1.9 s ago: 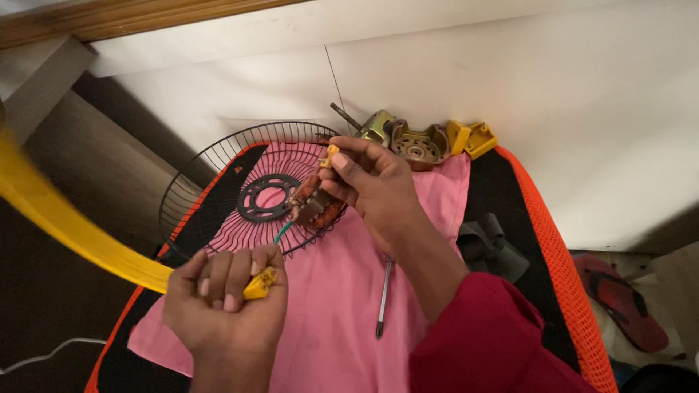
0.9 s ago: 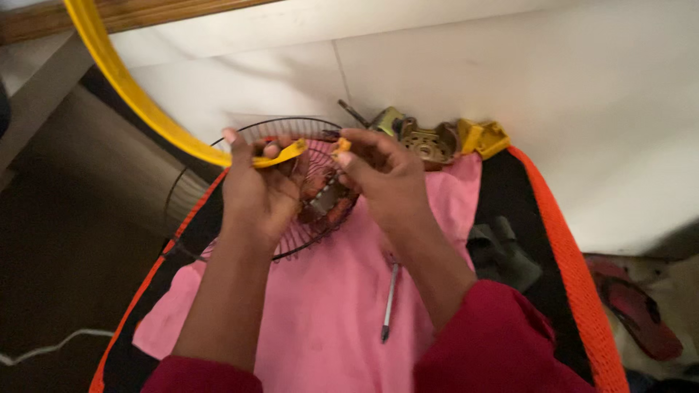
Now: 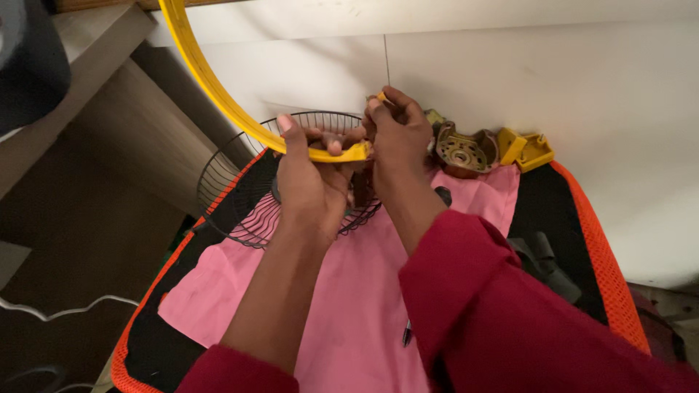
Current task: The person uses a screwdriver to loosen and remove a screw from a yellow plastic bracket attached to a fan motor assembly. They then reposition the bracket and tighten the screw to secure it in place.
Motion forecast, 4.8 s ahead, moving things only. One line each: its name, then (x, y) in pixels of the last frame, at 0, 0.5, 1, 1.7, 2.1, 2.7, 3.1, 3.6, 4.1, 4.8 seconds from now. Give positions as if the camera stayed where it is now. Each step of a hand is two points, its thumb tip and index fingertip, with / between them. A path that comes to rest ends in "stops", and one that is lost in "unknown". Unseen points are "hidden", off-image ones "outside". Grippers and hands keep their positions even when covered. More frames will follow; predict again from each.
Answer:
curved yellow plastic handle: (208, 82) (236, 70) (221, 91) (198, 90) (199, 87) (213, 87) (214, 87) (218, 86) (216, 89) (227, 93)
small yellow clamp with screw: (380, 97) (432, 124) (409, 158) (403, 152) (408, 149) (408, 150) (408, 152) (406, 152) (391, 157) (408, 153)
left hand: (279, 122)/(317, 138) (302, 102)/(336, 118) (296, 144)/(336, 154) (292, 152)/(332, 165) (300, 149)/(335, 163) (298, 146)/(341, 156) (299, 149)/(337, 157) (301, 150)/(339, 166) (301, 154)/(340, 166) (381, 149)/(378, 155)
right hand: (374, 100)/(383, 88) (431, 129)/(437, 113) (408, 163)/(411, 146) (403, 163)/(404, 142) (410, 159)/(413, 137) (408, 161)/(413, 140) (407, 160)/(413, 139) (407, 161)/(410, 142) (394, 166)/(394, 147) (414, 164)/(412, 151)

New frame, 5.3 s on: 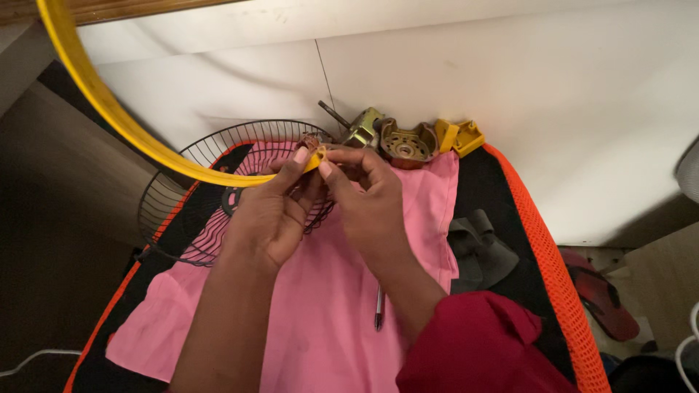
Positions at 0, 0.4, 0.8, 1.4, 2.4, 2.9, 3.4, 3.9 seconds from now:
curved yellow plastic handle: (107, 107) (133, 101) (158, 122) (149, 148) (151, 162) stops
small yellow clamp with screw: (321, 152) (327, 154) (334, 152) (331, 158) (333, 160) (321, 160) (326, 163) (329, 167)
screwdriver with red and black handle: (381, 293) (381, 293) (381, 293) (381, 293) (381, 293) (380, 230) (416, 146) (426, 136)
left hand: (298, 155)/(294, 161) (299, 156)/(306, 156) (284, 149)/(303, 149) (316, 185)/(319, 155) (336, 168)/(325, 162) (326, 166)/(313, 157) (328, 172)/(314, 160) (331, 176)/(318, 163)
right hand: (327, 169)/(328, 158) (323, 166)/(335, 136) (327, 162)/(340, 132) (325, 164)/(335, 131) (348, 143)/(364, 130) (379, 178)/(398, 160) (473, 122)/(485, 114) (489, 117)/(500, 111)

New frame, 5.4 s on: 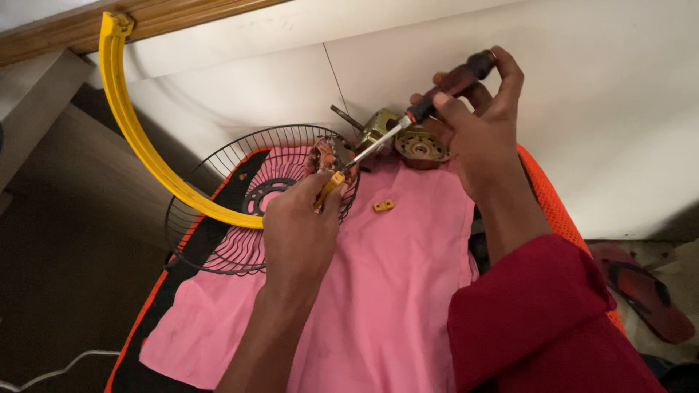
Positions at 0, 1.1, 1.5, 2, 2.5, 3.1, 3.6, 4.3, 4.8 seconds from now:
right hand: (443, 102)/(492, 57) (436, 100)/(495, 55) (436, 98)/(496, 58) (441, 98)/(494, 56) (432, 100)/(494, 47) (435, 98)/(494, 53) (431, 91)/(496, 46) (431, 93)/(497, 44) (424, 92)/(493, 37)

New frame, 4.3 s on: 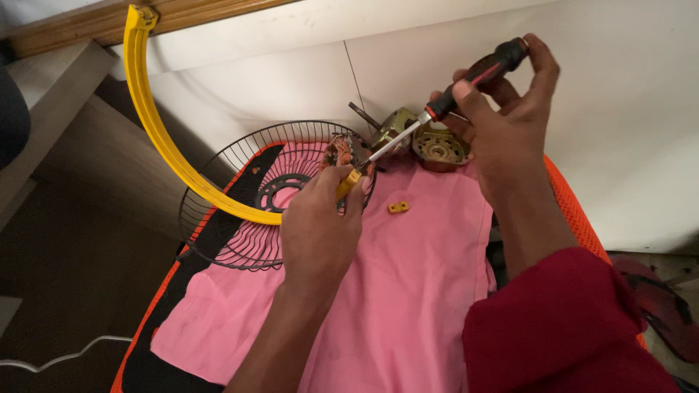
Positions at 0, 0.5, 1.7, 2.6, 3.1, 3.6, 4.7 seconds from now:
small yellow clamp with screw: (355, 175) (354, 178) (356, 176) (359, 180) (359, 181) (369, 193) (368, 197)
screwdriver with red and black handle: (442, 105) (444, 108) (446, 108) (443, 108) (446, 113) (449, 123) (446, 138)
left hand: (364, 180)/(348, 173) (361, 179)/(353, 168) (361, 184)/(350, 167) (360, 186)/(354, 168) (361, 187)/(355, 170) (367, 202)/(366, 183) (369, 202)/(363, 184)
right hand: (458, 91)/(529, 41) (450, 91)/(526, 34) (464, 88)/(529, 47) (459, 102)/(523, 45) (456, 101)/(524, 49) (464, 99)/(523, 55) (455, 123)/(515, 83)

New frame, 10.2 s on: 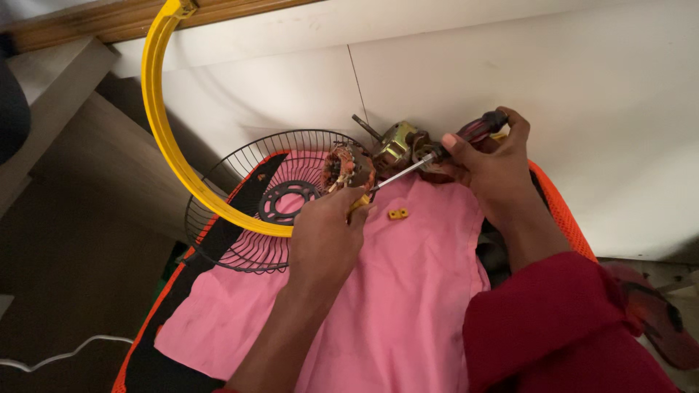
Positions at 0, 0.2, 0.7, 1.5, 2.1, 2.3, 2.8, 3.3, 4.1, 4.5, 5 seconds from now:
curved yellow plastic handle: (186, 175) (186, 174) (185, 176) (188, 181) (185, 181) (193, 187) (194, 186) (195, 185) (183, 181) (183, 184) (207, 215)
small yellow clamp with screw: (365, 200) (365, 198) (365, 200) (362, 191) (365, 192) (365, 195) (370, 197) (371, 197) (332, 177) (337, 186) (354, 201)
screwdriver with red and black handle: (438, 153) (437, 150) (437, 156) (408, 235) (396, 246) stops
small yellow two-hole clamp: (398, 214) (398, 214) (398, 214) (398, 214) (398, 214) (398, 214) (398, 214) (398, 214) hidden hidden (394, 178)
left hand: (368, 204)/(363, 189) (366, 205)/(361, 190) (367, 204)/(362, 189) (369, 197)/(360, 181) (369, 202)/(359, 189) (368, 201)/(359, 187) (378, 202)/(362, 193) (377, 203)/(362, 193) (339, 182)/(326, 175) (347, 191)/(327, 181) (367, 200)/(353, 203)
right hand: (450, 140)/(500, 109) (454, 145)/(500, 108) (446, 143)/(497, 113) (427, 167)/(437, 166) (376, 187)/(377, 180) (375, 186)/(373, 182) (381, 182)/(377, 172) (373, 183)/(373, 165) (391, 213)/(390, 200) (387, 210)/(380, 201) (404, 171)/(395, 175)

